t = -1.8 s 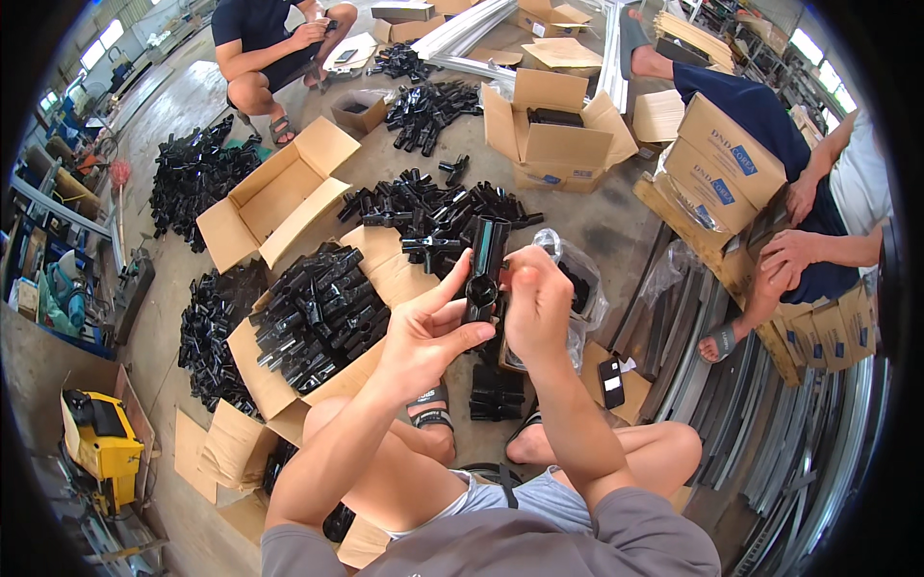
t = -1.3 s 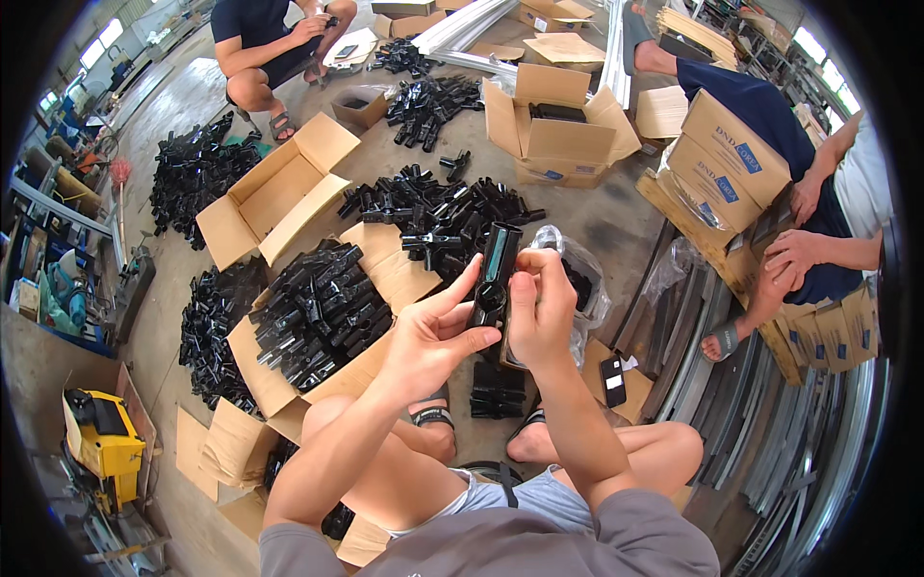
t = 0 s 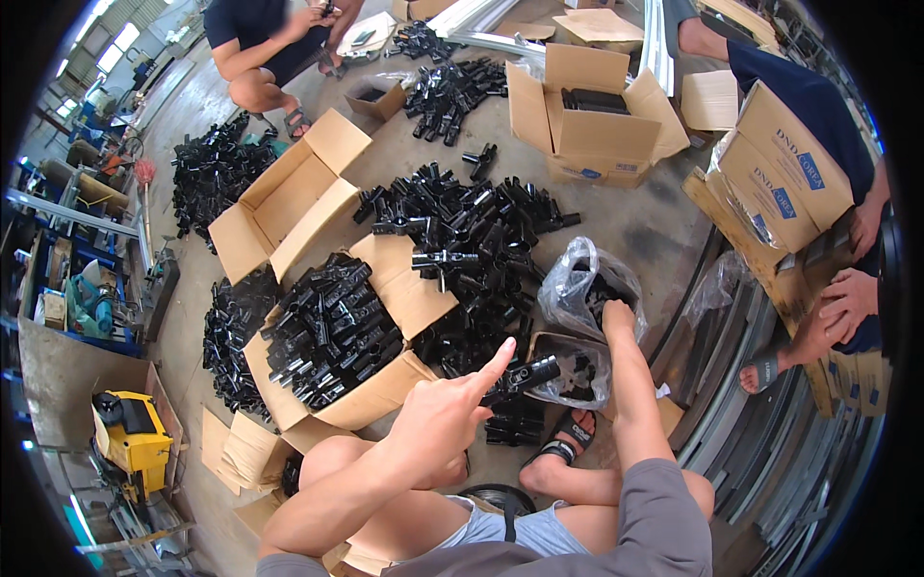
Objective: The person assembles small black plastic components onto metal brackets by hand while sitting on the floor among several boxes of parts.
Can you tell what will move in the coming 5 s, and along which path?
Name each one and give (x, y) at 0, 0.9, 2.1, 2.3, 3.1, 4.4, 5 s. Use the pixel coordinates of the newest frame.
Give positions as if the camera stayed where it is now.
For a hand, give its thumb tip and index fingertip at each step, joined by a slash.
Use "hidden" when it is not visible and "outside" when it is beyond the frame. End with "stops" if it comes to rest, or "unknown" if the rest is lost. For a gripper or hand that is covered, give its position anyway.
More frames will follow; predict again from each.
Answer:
black metal pipe-joint bracket: (517, 379) (506, 349) (493, 360) (502, 347) (515, 365) (471, 322) (481, 324)
left hand: (488, 413)/(512, 338) (477, 381)/(484, 293) (466, 392)/(449, 305) (478, 393)/(458, 340) (489, 400)/(476, 375) (456, 374)/(465, 351) (470, 380)/(469, 352)
right hand: (611, 308)/(609, 310) (623, 275)/(629, 272) (524, 361)/(549, 337) (526, 372)/(528, 339) (520, 392)/(515, 355) (586, 373)/(587, 371) (577, 385)/(584, 378)

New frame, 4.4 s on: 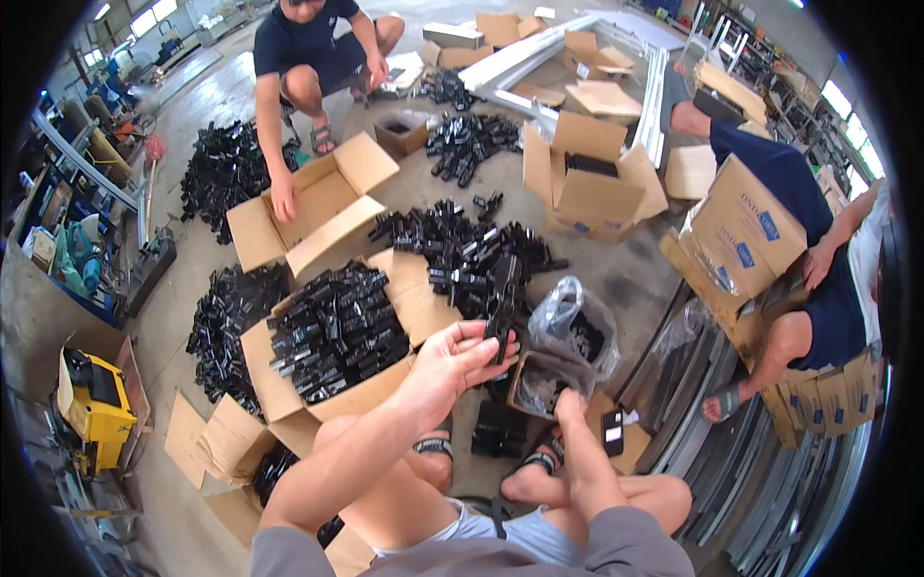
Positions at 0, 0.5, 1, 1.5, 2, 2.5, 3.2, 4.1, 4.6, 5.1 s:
black metal pipe-joint bracket: (504, 304) (512, 305) (498, 301) (497, 299) (488, 291) (479, 281) (488, 292) (499, 302) (508, 304) (481, 297)
left hand: (491, 342)/(493, 330) (502, 346)/(498, 330) (490, 341)/(488, 327) (491, 338)/(488, 324) (486, 334)/(480, 319) (482, 330)/(469, 308) (483, 343)/(465, 318) (488, 349)/(472, 326) (491, 350)/(477, 324) (457, 341)/(441, 312)
right hand: (562, 397)/(562, 397) (552, 409)/(558, 404) (549, 406)/(555, 400) (545, 408)/(551, 401) (541, 410)/(548, 406) (533, 349)/(538, 337) (495, 331)/(502, 315) (512, 327)/(506, 332) (510, 330)/(505, 336) (560, 318)/(521, 353)

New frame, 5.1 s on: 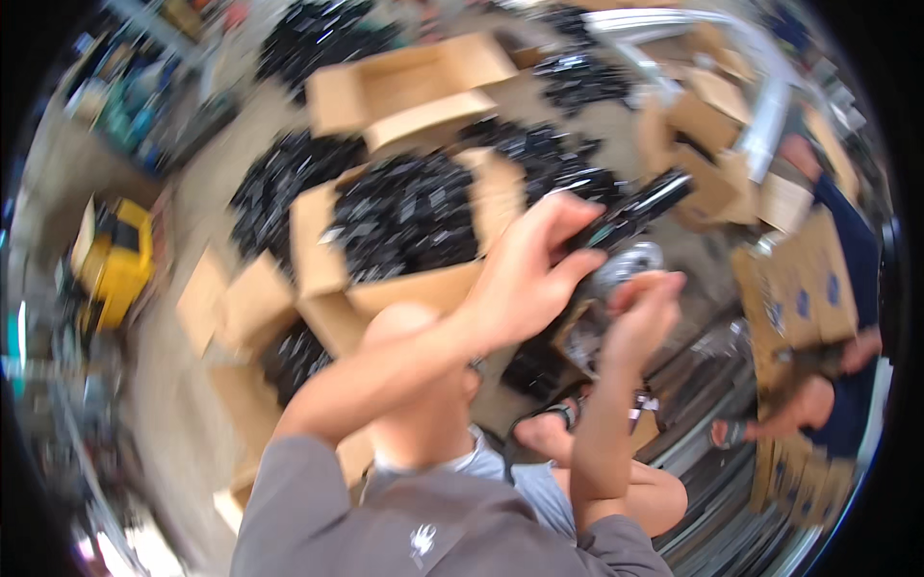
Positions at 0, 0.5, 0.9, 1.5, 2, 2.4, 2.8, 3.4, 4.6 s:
black metal pipe-joint bracket: (624, 219) (288, 379) hidden hidden hidden hidden hidden hidden hidden
black metal pipe-joint bracket: hidden hidden hidden hidden (547, 367) (572, 329) (562, 354) (577, 383) (588, 374)
left hand: (582, 257)/(577, 219) (283, 388)/(279, 373) (290, 367)/(290, 359) (300, 361)/(294, 353) (340, 301)/(337, 272) (569, 360)/(569, 342) (556, 380)/(565, 372) (550, 398)/(551, 383) (557, 407)/(560, 378)
right hand: (675, 274)/(623, 295) (603, 319)/(594, 330) (584, 350)/(579, 360) (546, 380)/(546, 372) (548, 380)/(551, 380) (558, 367)/(567, 352) (576, 370)/(578, 350) (598, 373)/(591, 355) (600, 372)/(604, 353)

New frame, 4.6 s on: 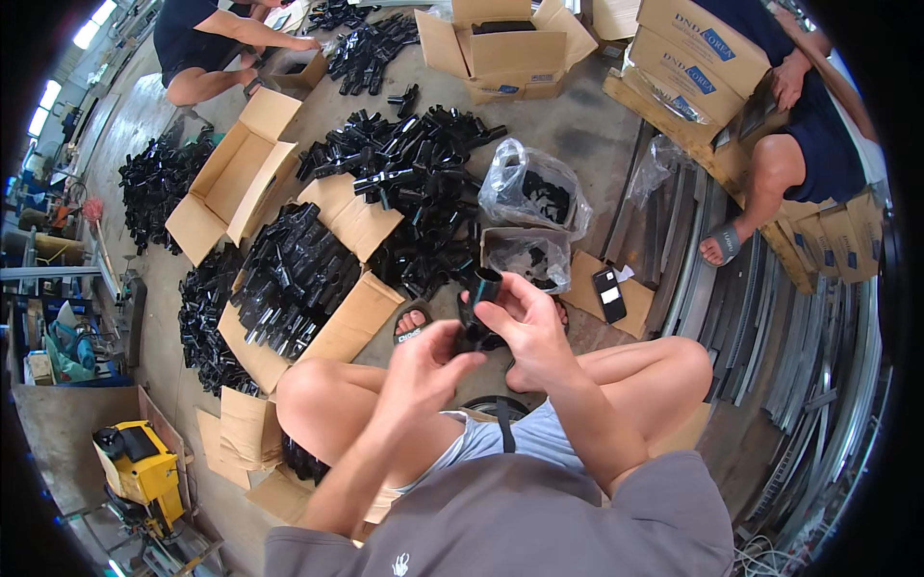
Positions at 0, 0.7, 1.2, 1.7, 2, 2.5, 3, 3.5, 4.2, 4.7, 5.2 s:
black metal pipe-joint bracket: (478, 310) (422, 240) (442, 251) (429, 219) (415, 230) (415, 238) (421, 238) (426, 229) (422, 206) (400, 185) (398, 198)
left hand: (475, 358)/(464, 329) (405, 272)/(399, 243) (421, 281)/(417, 254) (402, 258)/(397, 233) (387, 262)/(392, 245) (387, 270)/(390, 255) (394, 272)/(397, 255) (397, 269)/(401, 223) (427, 252)/(411, 192) (404, 229)/(386, 179) (409, 241)/(385, 185)
right hand: (476, 305)/(475, 283) (553, 188)/(554, 186) (527, 180)/(531, 180) (472, 186)/(475, 176) (435, 224)/(434, 216) (438, 238)/(432, 231) (444, 237)/(439, 232) (488, 199)/(491, 197) (532, 268)/(533, 269) (494, 206)/(495, 200) (431, 180)/(427, 163)

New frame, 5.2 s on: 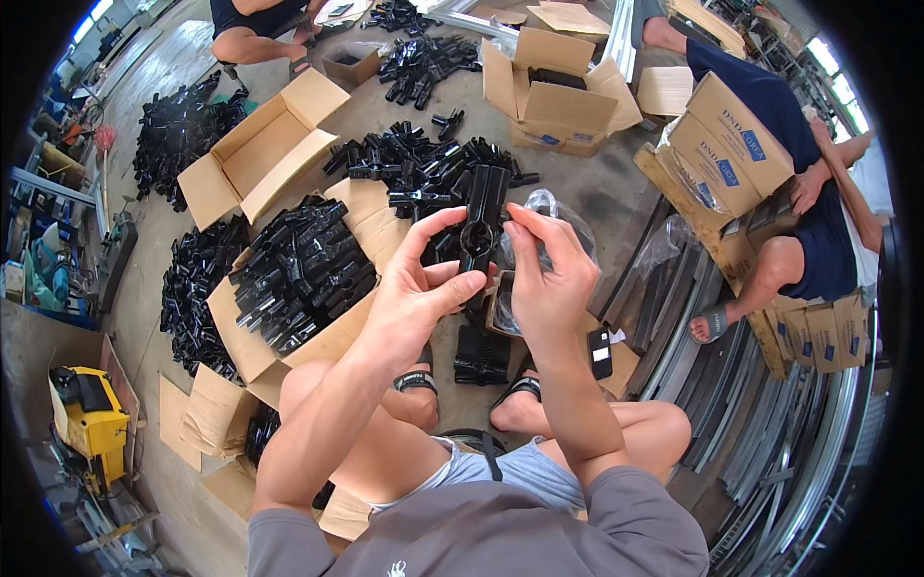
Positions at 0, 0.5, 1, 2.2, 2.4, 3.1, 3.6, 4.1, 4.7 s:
black metal pipe-joint bracket: (479, 232) (477, 230) (477, 231) (489, 243) (493, 245) (504, 264) (507, 260) (489, 259) (470, 255)
left hand: (485, 278)/(463, 214) (481, 277)/(459, 211) (481, 278)/(460, 211) (488, 292)/(473, 224) (493, 294)/(479, 226) (461, 311)/(488, 249) (470, 304)/(493, 239) (458, 301)/(461, 219) (442, 290)/(445, 213)
right hand: (516, 225)/(518, 208) (509, 220)/(513, 205) (506, 220)/(512, 207) (514, 228)/(511, 238) (520, 228)/(516, 236) (573, 242)/(576, 243) (552, 235)/(557, 239) (561, 227)/(565, 230) (462, 275)/(464, 263)

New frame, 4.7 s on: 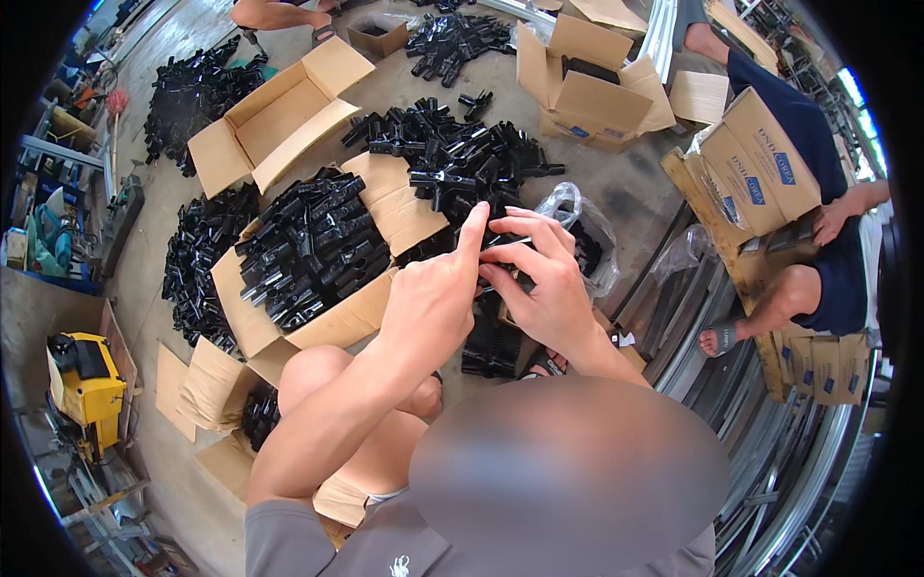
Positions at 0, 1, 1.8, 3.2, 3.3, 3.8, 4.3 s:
black metal pipe-joint bracket: (498, 252) (513, 264) (513, 271) (496, 237) (495, 230) (491, 234) (501, 230)
left hand: (463, 286)/(475, 205) (489, 299)/(479, 248) (489, 303)/(492, 248) (472, 262)/(480, 251) (470, 256)/(473, 243) (469, 256)/(472, 243) (479, 250)/(477, 235)
right hand: (488, 274)/(490, 262) (519, 281)/(511, 254) (508, 292)/(506, 260) (573, 261)/(570, 265) (570, 285)/(571, 285) (558, 299)/(555, 302) (563, 295)/(563, 292)

